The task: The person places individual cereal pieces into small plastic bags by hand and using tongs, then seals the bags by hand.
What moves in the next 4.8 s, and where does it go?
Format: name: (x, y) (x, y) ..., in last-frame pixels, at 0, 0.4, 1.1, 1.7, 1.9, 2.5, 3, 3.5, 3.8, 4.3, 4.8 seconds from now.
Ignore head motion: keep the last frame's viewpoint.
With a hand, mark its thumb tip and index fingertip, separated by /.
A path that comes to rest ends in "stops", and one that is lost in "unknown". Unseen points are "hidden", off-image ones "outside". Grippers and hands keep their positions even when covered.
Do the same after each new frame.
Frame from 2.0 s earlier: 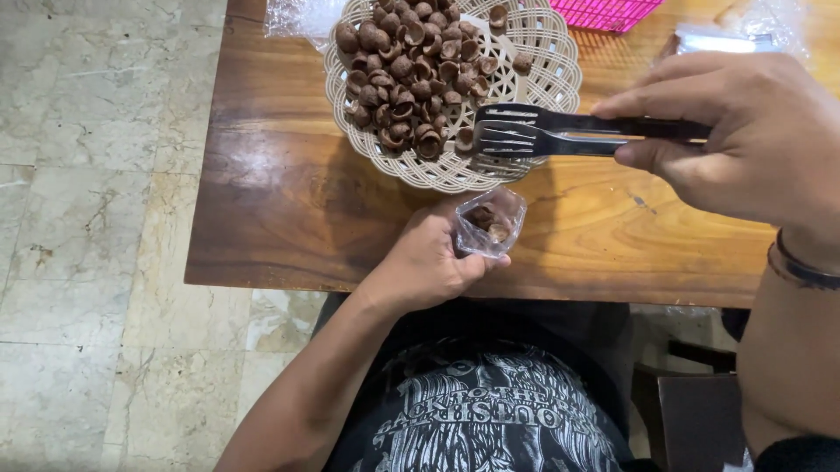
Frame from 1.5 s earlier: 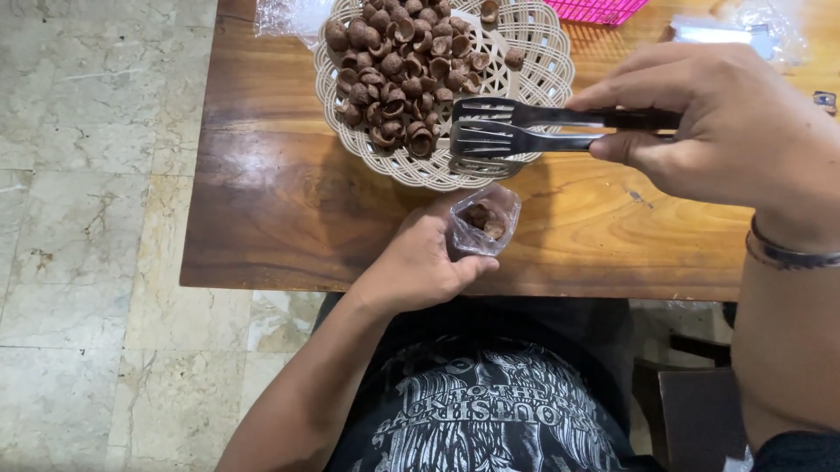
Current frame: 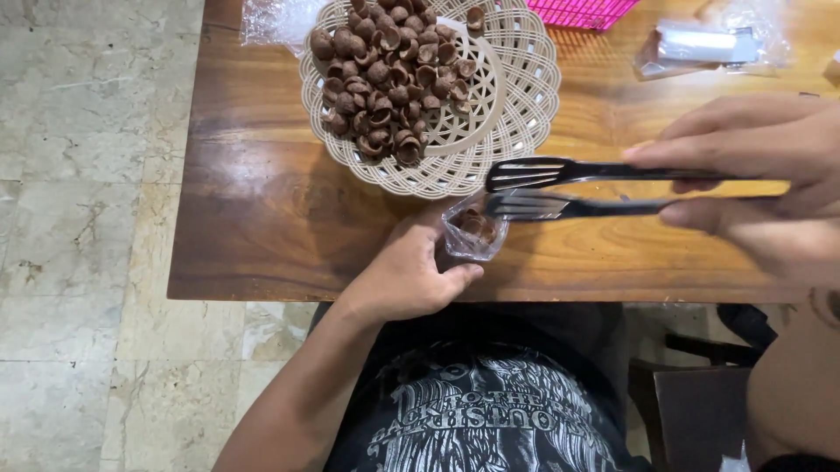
metal slotted tongs: (643, 189) (709, 152) (720, 180) stops
small plastic bag of cereal: (474, 228) (470, 229) (536, 222) (509, 223) (506, 227) (520, 239) (526, 229) (523, 237) (514, 228) (537, 257) (538, 271)
left hand: (480, 270)/(484, 260) (479, 262)/(486, 236) (538, 227)/(565, 195) (526, 230)/(530, 216) (524, 231)/(524, 215) (518, 223)/(511, 211) (514, 214)/(517, 200) (528, 238)/(525, 216) (513, 229)/(514, 218) (540, 255)/(550, 241) (544, 275)/(558, 244)
right hand: (662, 206)/(628, 148) (711, 179)/(722, 125) (554, 239)/(570, 206) (534, 234)/(540, 235) (530, 239)/(537, 218) (527, 236)/(532, 220) (552, 218)/(546, 201) (533, 239)/(552, 196) (520, 246)/(531, 210) (515, 268)/(520, 263) (521, 275)/(530, 279)

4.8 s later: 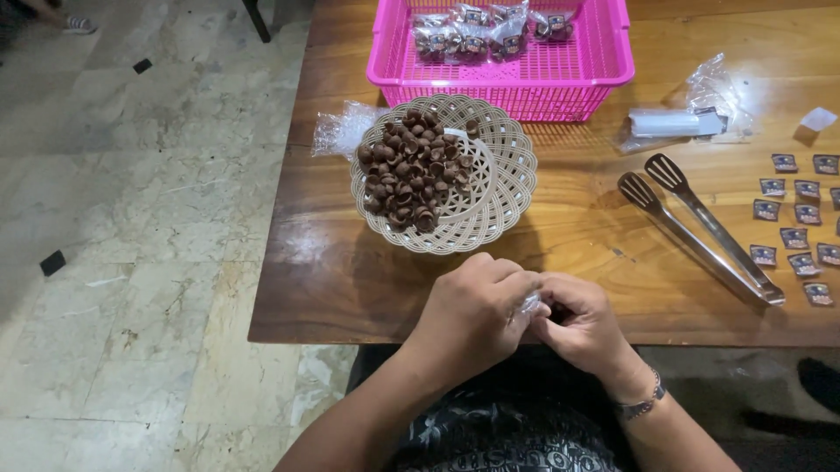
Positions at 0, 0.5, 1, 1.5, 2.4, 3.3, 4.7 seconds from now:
small plastic bag of cereal: (530, 307) (518, 313) (506, 292) (529, 293) (538, 263) (569, 245) (557, 286)
left hand: (532, 308)/(537, 282) (535, 290)/(517, 275) (497, 278)/(515, 248) (554, 243)/(542, 244) (535, 202)/(521, 158) (514, 271)/(536, 255) (550, 237)/(544, 224)
right hand: (519, 313)/(530, 317) (517, 309)/(518, 309) (522, 310)/(514, 289) (520, 296)/(515, 281) (546, 290)/(536, 271) (577, 269)/(568, 254) (580, 252)/(575, 239)

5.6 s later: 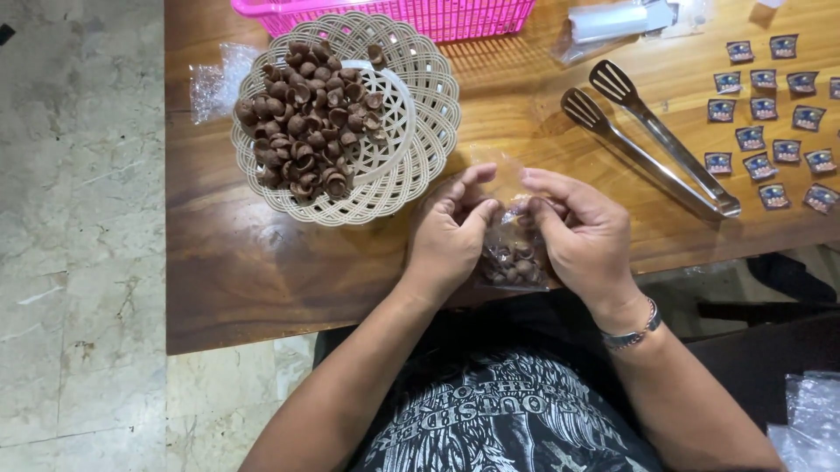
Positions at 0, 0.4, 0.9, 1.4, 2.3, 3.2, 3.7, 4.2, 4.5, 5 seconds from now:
left hand: (497, 199)/(493, 161) (523, 207)/(493, 172) (507, 199)/(486, 177) (494, 187)/(482, 148) (502, 203)/(497, 152) (504, 211)/(513, 203) (511, 214)/(510, 198) (493, 199)/(493, 191) (483, 216)/(500, 201) (499, 239)/(498, 232)
right hand: (532, 197)/(526, 181) (514, 208)/(506, 213) (525, 207)/(510, 202) (526, 213)/(515, 203) (528, 200)/(528, 165) (534, 198)/(525, 199) (535, 195)/(525, 188) (515, 215)/(514, 192) (517, 213)/(513, 213) (518, 219)/(508, 233)

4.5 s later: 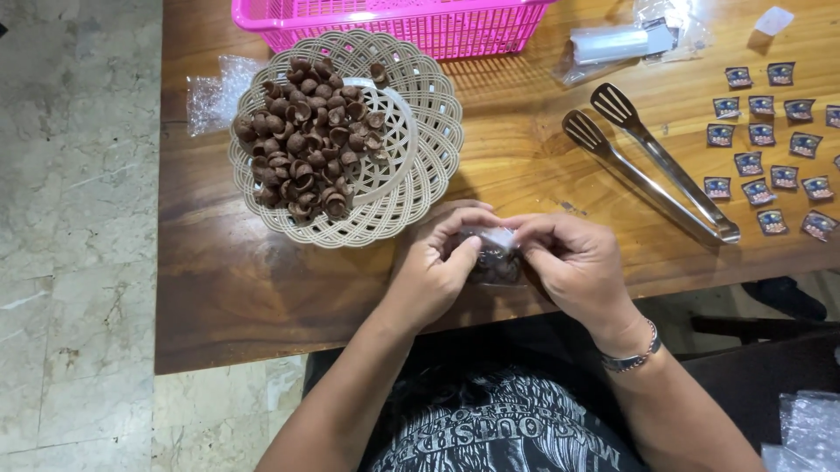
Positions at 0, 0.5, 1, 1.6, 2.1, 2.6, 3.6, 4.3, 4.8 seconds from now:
small plastic bag of cereal: (495, 257) (503, 261) (501, 266) (508, 262) (505, 263) (496, 264) (504, 261) outside outside
small dark printed label: (717, 187) (717, 187) (719, 188) (721, 188) (536, 287) (525, 284) (505, 278) hidden hidden
left hand: (482, 239)/(499, 224) (497, 261)/(497, 255) (496, 262)/(498, 257) (500, 258)/(504, 251) (498, 257)/(503, 250) (501, 260)/(506, 247) (504, 275)/(509, 235) (501, 290)/(508, 252) (501, 284)/(510, 256)
right hand: (516, 236)/(512, 237) (516, 243)/(507, 257) (710, 178)/(695, 161) (723, 173)/(730, 187) (563, 273)/(558, 271) (507, 268)/(519, 271) (507, 279)/(502, 216) outside outside

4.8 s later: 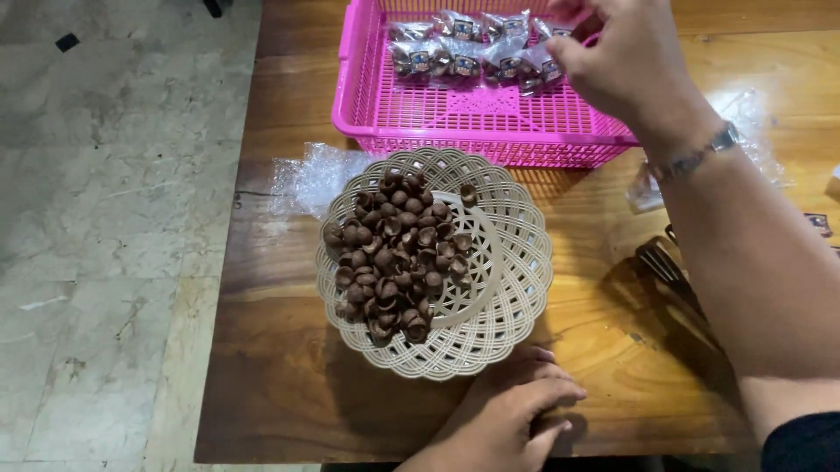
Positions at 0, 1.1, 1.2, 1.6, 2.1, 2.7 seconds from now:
empty clear plastic bag: hidden hidden hidden (594, 227) (641, 363) (594, 388)
left hand: (569, 427)/(583, 399) (572, 430)/(580, 405) (572, 430)/(580, 405) outside outside (562, 447)/(558, 449)
right hand: (549, 48)/(559, 59) (512, 204)/(518, 197) (520, 199)/(524, 197) (656, 232)/(654, 235) (746, 362)/(741, 363) (690, 379)/(716, 361)

